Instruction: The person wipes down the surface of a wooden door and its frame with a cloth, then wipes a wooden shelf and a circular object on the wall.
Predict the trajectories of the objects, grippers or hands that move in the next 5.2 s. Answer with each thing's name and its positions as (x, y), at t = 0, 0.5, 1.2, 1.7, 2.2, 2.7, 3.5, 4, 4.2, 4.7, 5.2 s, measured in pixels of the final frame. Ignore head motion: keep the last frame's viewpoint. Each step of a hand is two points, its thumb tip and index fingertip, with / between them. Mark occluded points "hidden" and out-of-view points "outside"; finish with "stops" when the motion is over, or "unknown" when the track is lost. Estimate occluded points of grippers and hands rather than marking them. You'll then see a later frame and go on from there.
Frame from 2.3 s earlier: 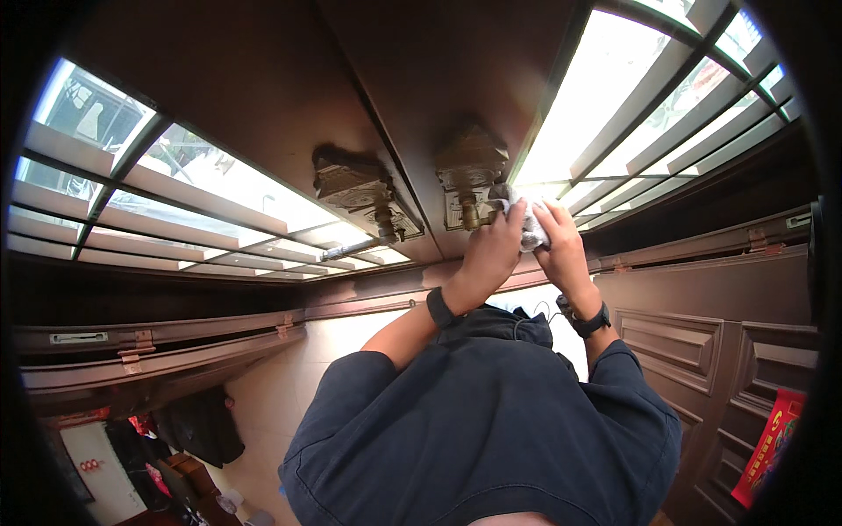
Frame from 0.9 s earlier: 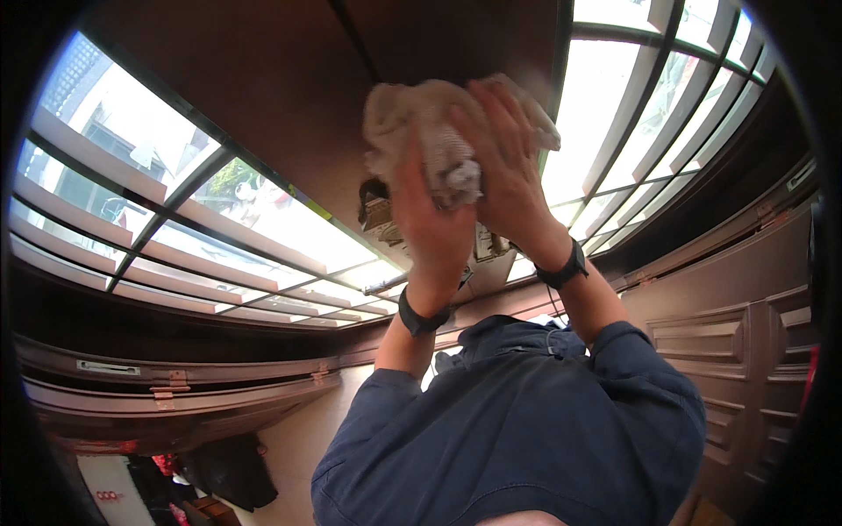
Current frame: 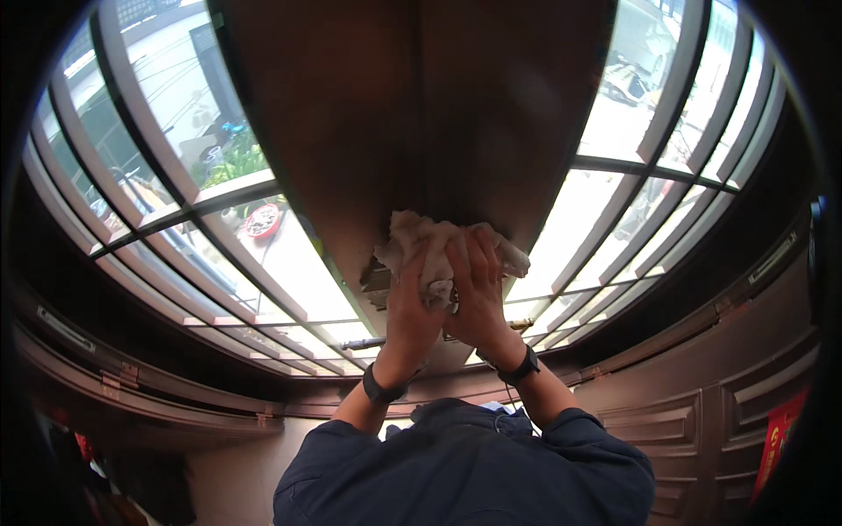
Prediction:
light gray cleaning cloth: (439, 252) (392, 197) (302, 197) (330, 273) (417, 202) (417, 287) (420, 304) (429, 350) (437, 356) (486, 332) (484, 328)
left hand: (442, 289)/(424, 243) (385, 232)/(340, 201) (302, 222)/(264, 193) (340, 290)/(328, 276) (427, 235)/(397, 194) (429, 323)/(413, 289) (437, 333)/(424, 300) (440, 370)/(431, 344) (449, 386)/(439, 350) (494, 358)/(481, 315) (490, 351)/(475, 316)
right hand: (440, 294)/(447, 246) (386, 242)/(379, 181) (304, 252)/(293, 188) (343, 318)/(323, 266) (418, 245)/(419, 194) (408, 324)/(429, 287) (411, 337)/(420, 306) (448, 376)/(438, 352) (465, 388)/(455, 356) (503, 357)/(495, 322) (505, 345)/(494, 316)

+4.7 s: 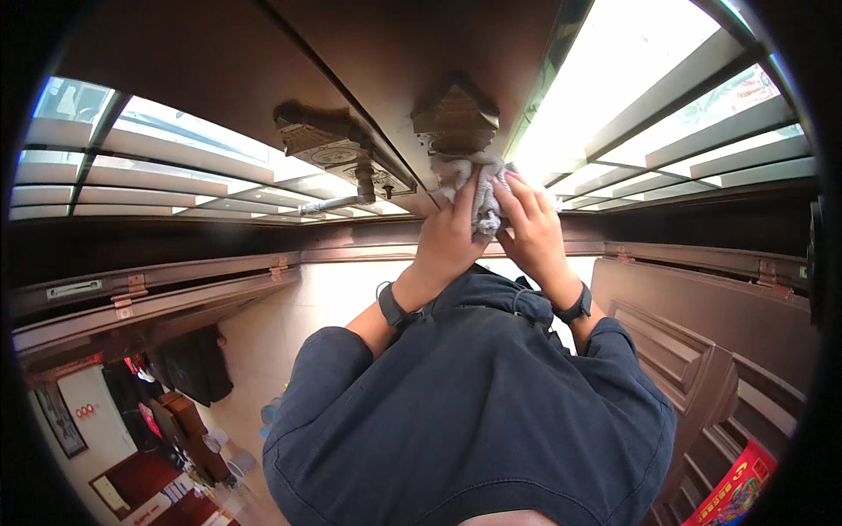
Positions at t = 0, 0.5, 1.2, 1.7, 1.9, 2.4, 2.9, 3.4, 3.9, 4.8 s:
light gray cleaning cloth: (484, 192) (483, 186) (531, 185) (491, 175) (422, 225) (274, 308) (207, 311) (130, 297) (163, 272) (154, 279)
left hand: (492, 226)/(477, 170) (490, 216)/(473, 169) (523, 207)/(521, 164) (498, 207)/(487, 169) (429, 250)/(410, 212) (290, 320)/(263, 300) (226, 320)/(198, 306) (151, 295)/(125, 296) (176, 274)/(158, 266) (171, 288)/(144, 276)
right hand: (506, 225)/(495, 182) (509, 211)/(495, 174) (549, 207)/(543, 173) (523, 203)/(506, 176) (451, 246)/(433, 217) (306, 320)/(274, 300) (238, 315)/(203, 304) (146, 291)/(124, 285) (173, 273)/(161, 256) (164, 280)/(152, 261)

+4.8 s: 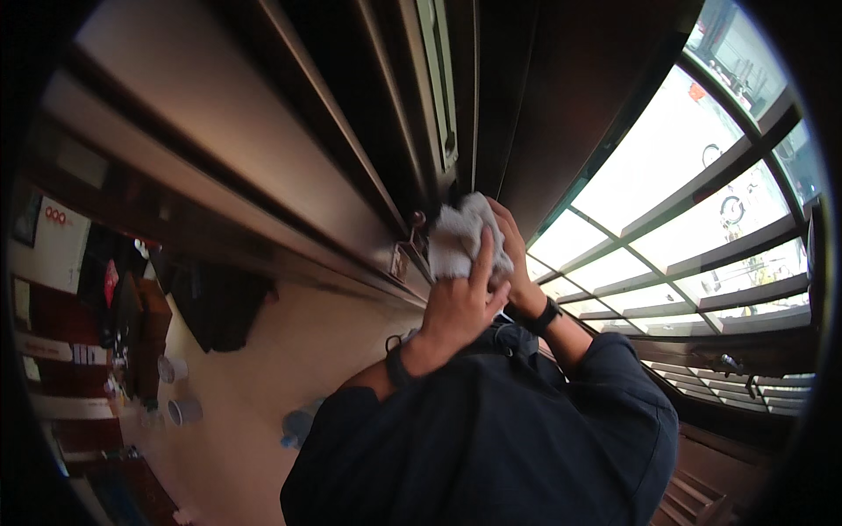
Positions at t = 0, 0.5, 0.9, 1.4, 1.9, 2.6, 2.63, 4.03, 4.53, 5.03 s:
light gray cleaning cloth: (466, 239) (379, 296) (318, 279) (351, 261) (288, 249) (349, 278) (349, 274) (361, 279) (458, 289) (685, 253)
left hand: (505, 285)/(488, 229) (394, 339)/(395, 316) (330, 314)/(305, 275) (359, 300)/(336, 258) (305, 288)/(274, 244) (350, 304)/(338, 270) (352, 304)/(339, 269) (370, 329)/(352, 271) (466, 318)/(463, 278) (671, 286)/(701, 262)
right hand: (470, 252)/(478, 209) (387, 305)/(391, 315) (325, 294)/(308, 276) (360, 266)/(360, 257) (299, 269)/(283, 243) (372, 289)/(346, 274) (373, 287)/(350, 271) (376, 290)/(357, 283) (473, 305)/(481, 274) (674, 285)/(709, 269)

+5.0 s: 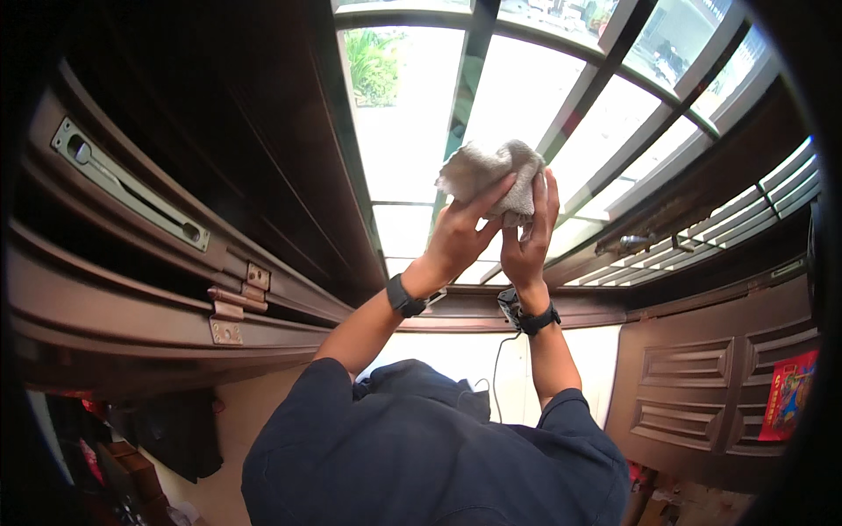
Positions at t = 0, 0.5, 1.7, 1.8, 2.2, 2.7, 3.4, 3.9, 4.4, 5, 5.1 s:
light gray cleaning cloth: (493, 178) (430, 172) (414, 122) (420, 151) (464, 217) (527, 205) (579, 238) (661, 253) (665, 257) (715, 312) (719, 327)
left hand: (499, 215)/(509, 176) (435, 196)/(422, 166) (413, 167)/(402, 129) (406, 187)/(402, 155) (444, 236)/(445, 213) (511, 231)/(513, 204) (568, 258)/(560, 236) (649, 274)/(650, 244) (664, 275)/(663, 251) (710, 319)/(718, 313) (713, 334)/(722, 328)
right hand: (506, 211)/(531, 175) (439, 195)/(441, 162) (410, 163)/(418, 114) (410, 185)/(411, 142) (454, 244)/(456, 215) (538, 239)/(550, 207) (587, 251)/(594, 232) (656, 262)/(671, 247) (666, 262)/(675, 246) (705, 322)/(719, 315) (710, 335)/(724, 331)

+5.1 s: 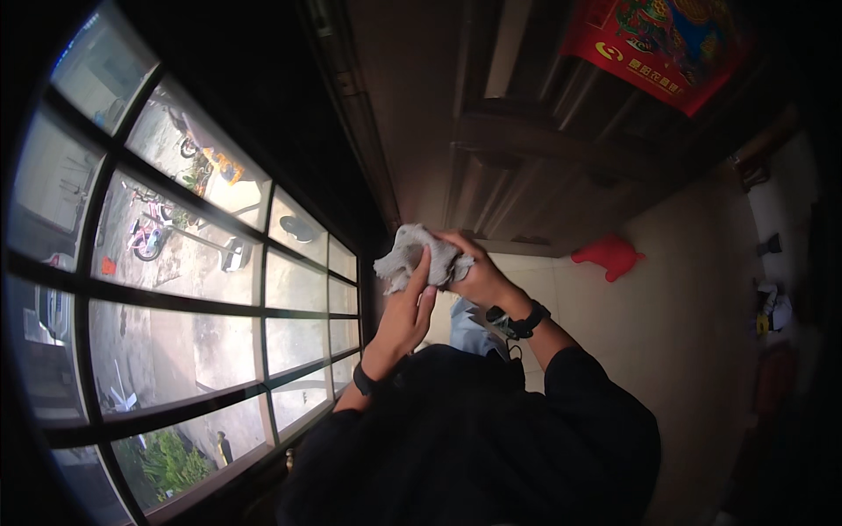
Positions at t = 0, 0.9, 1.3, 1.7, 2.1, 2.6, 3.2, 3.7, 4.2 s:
light gray cleaning cloth: (418, 258) (580, 151) (515, 107) (482, 148) (468, 124) (394, 143) (315, 73) (316, 86) (316, 155)
left hand: (432, 291)/(424, 249) (576, 179)/(577, 146) (518, 139)/(513, 96) (482, 167)/(474, 143) (480, 144)/(470, 111) (399, 161)/(381, 135) (343, 98)/(312, 80) (338, 100)/(324, 85) (341, 160)/(319, 143)
right hand: (433, 287)/(430, 234) (577, 163)/(589, 146) (517, 126)/(522, 104) (487, 165)/(481, 147) (481, 144)/(480, 117) (411, 156)/(392, 139) (321, 94)/(313, 73) (328, 103)/(324, 77) (339, 162)/(323, 134)

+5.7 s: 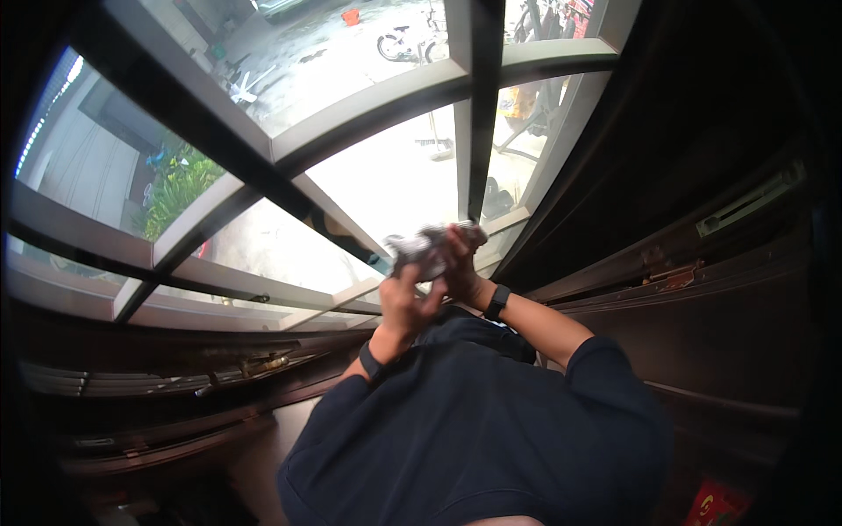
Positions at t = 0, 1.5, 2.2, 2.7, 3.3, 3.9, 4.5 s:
light gray cleaning cloth: (432, 250) (334, 287) (278, 350) (286, 349) (281, 351) (322, 343) (211, 350)
left hand: (443, 280)/(434, 252) (350, 297)/(325, 279) (297, 363)/(271, 336) (295, 359)/(280, 343) (294, 362)/(276, 344) (326, 348)/(313, 342) (221, 365)/(194, 359)
right hand: (424, 267)/(431, 242) (364, 288)/(338, 283) (322, 378)/(286, 342) (310, 357)/(291, 345) (302, 359)/(283, 350) (336, 347)/(323, 333) (243, 349)/(212, 345)

